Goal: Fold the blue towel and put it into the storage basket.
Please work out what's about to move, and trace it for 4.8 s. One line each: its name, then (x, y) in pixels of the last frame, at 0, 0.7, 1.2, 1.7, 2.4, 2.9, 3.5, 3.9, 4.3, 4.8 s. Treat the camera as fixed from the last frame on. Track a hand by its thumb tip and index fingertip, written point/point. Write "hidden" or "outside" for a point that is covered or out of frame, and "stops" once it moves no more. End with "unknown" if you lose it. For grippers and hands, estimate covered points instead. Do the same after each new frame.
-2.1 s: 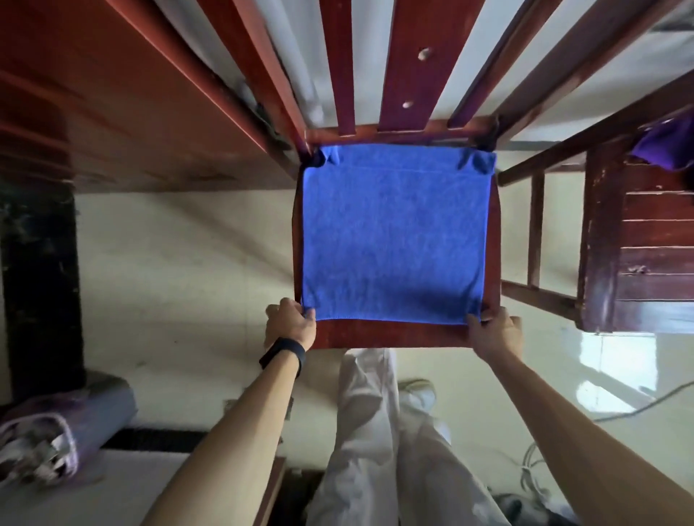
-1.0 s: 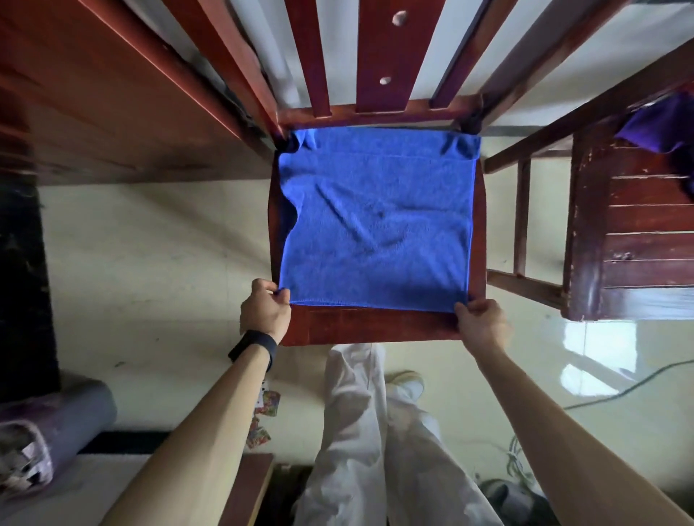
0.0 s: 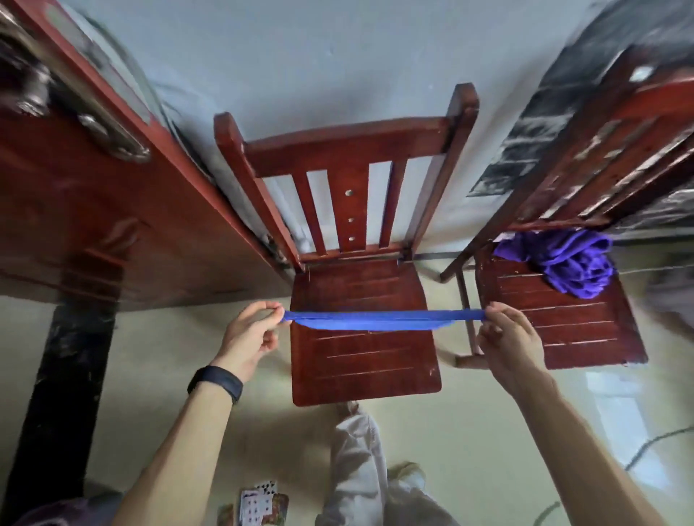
blue towel: (380, 320) (434, 372) (409, 348) (368, 333) (360, 310) (361, 371) (360, 361) (359, 359) (357, 356) (343, 301)
left hand: (286, 313)/(281, 306) (278, 347)/(295, 319) (234, 308)/(225, 313) (241, 291)/(243, 289) (262, 367)/(269, 361) (291, 403)/(291, 404) (298, 341)/(296, 339) (303, 335)/(302, 329) (298, 330)/(293, 330) (269, 311)/(265, 312)
right hand: (483, 312)/(489, 309) (590, 319)/(593, 309) (584, 317)/(575, 310) (496, 285)/(494, 278) (459, 341)/(459, 328) (441, 397)/(440, 395) (421, 329)/(421, 329) (420, 332)/(420, 325) (429, 335)/(427, 330) (436, 328)/(431, 312)

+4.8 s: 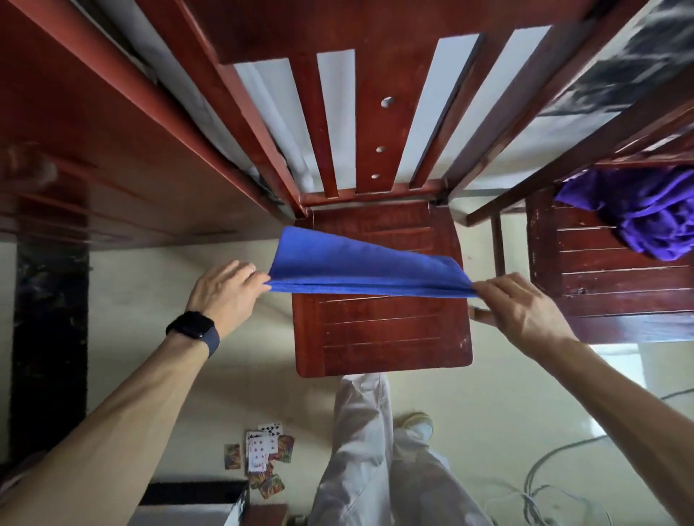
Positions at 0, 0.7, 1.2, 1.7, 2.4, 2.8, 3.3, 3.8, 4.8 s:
blue towel: (363, 268) (385, 226) (375, 300) (374, 300) (385, 304) (383, 305) (382, 356) (382, 331) (377, 307)
left hand: (263, 281)/(258, 282) (281, 252)/(279, 249) (284, 333)/(292, 326) (353, 319)/(322, 299) (355, 310)/(347, 284) (363, 378)/(358, 380) (347, 424)/(341, 418) (342, 378)/(350, 362) (374, 318)/(368, 289)
right hand: (485, 306)/(481, 285) (500, 249)/(496, 239) (457, 355)/(456, 349) (435, 289)/(437, 265) (411, 379)/(425, 381) (418, 381)/(420, 381) (424, 426)/(433, 422) (430, 371)/(428, 358) (393, 306)/(400, 287)

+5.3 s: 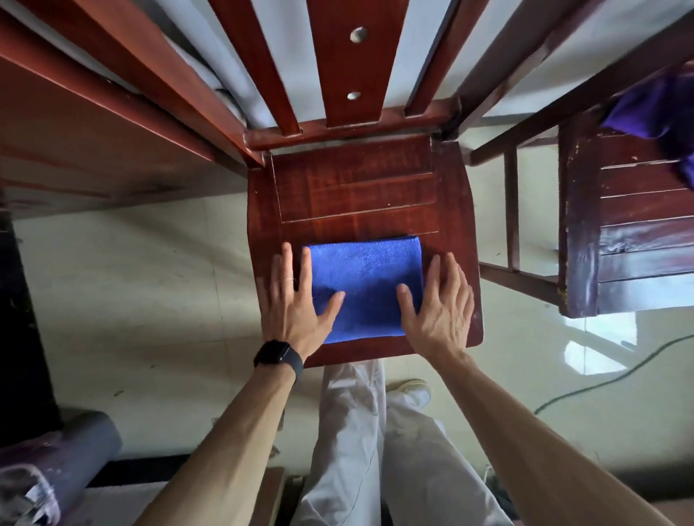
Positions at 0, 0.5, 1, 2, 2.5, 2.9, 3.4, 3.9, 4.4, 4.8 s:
blue towel: (364, 290) (370, 289) (420, 321) hidden hidden hidden hidden outside outside outside
left hand: (338, 293)/(303, 251) (333, 285)/(331, 290) (368, 307)/(375, 290) unknown
right hand: (404, 287)/(437, 260) (410, 281)/(416, 274) (467, 328)/(455, 305) unknown

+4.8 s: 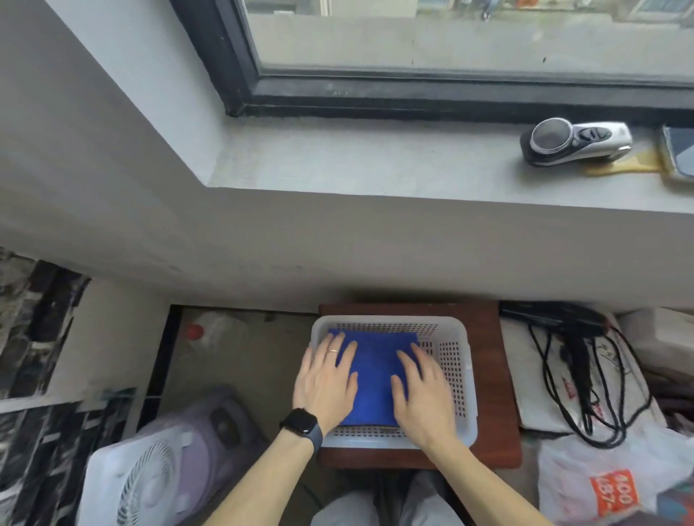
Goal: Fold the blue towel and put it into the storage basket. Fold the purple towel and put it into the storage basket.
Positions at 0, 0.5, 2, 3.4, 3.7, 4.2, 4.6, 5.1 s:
left hand: (356, 370)/(351, 338) (366, 383)/(351, 338) outside outside outside outside outside unknown
right hand: (397, 376)/(403, 353) (378, 373)/(386, 343) unknown

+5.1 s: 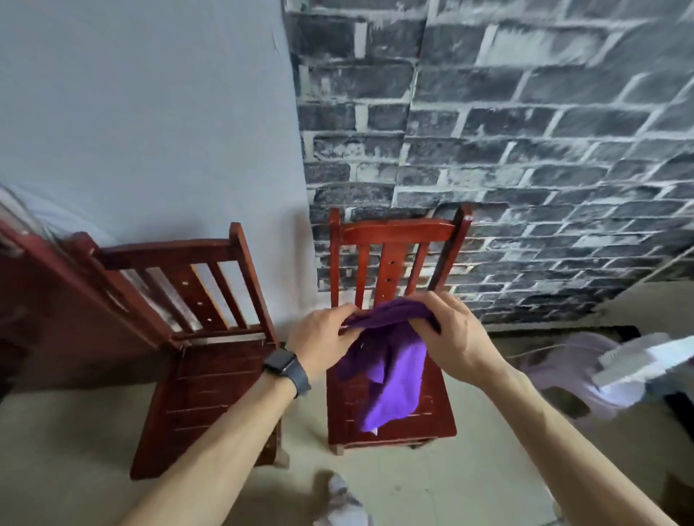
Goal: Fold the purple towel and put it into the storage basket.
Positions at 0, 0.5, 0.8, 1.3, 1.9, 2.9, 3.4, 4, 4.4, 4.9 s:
purple towel: (387, 358) (252, 320) (217, 382) (254, 437) (235, 350) (258, 298) (244, 234) (218, 254) (185, 259) (164, 292)
left hand: (361, 326)/(362, 312) (176, 179)/(212, 179) (178, 301)/(167, 319) (194, 429)/(197, 427) (139, 273)/(140, 270) (137, 191)/(154, 185) (85, 171)/(92, 129) (28, 171)/(31, 131) outside outside
right hand: (415, 320)/(406, 300) (327, 347)/(344, 351) (220, 329)/(211, 300) (261, 374)/(257, 370) (308, 309)/(304, 295) (371, 177)/(371, 206) (387, 166)/(400, 167) (353, 165)/(380, 150) (319, 183)/(314, 163) (272, 242)/(275, 227)

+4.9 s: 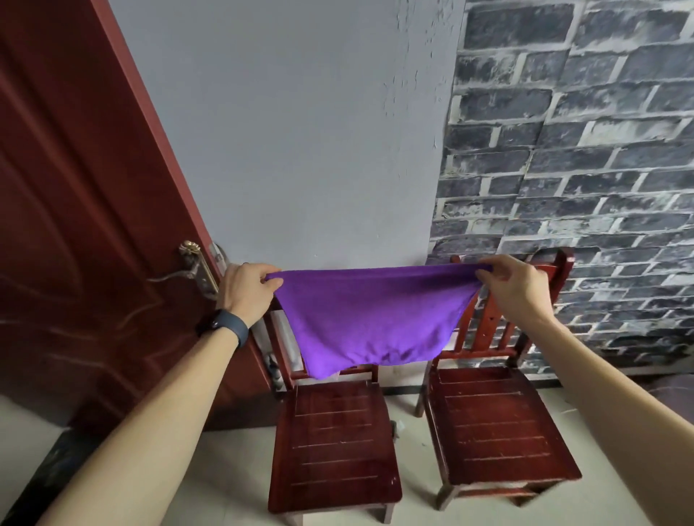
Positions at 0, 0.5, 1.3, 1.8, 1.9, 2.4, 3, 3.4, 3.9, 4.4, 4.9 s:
purple towel: (374, 317) (345, 447) (335, 428) (335, 429) (337, 430) (334, 424) (337, 433) (337, 434) (337, 426) (340, 423) (329, 408)
left hand: (280, 282)/(277, 274) (261, 447)/(261, 443) (276, 397)/(273, 402) (291, 458)/(282, 458) (288, 477)/(279, 482) (285, 468)/(280, 472) (284, 495)/(276, 502) (281, 497)/(279, 510) (274, 442)/(269, 439) (267, 407)/(265, 397) (247, 407)/(247, 404)
right hand: (478, 273)/(477, 262) (448, 451)/(447, 447) (385, 379)/(388, 381) (384, 455)/(392, 453) (384, 470)/(396, 474) (388, 463)/(394, 465) (391, 486)/(398, 489) (391, 483)/(399, 491) (403, 437)/(407, 433) (412, 397)/(408, 385) (421, 398)/(413, 390)

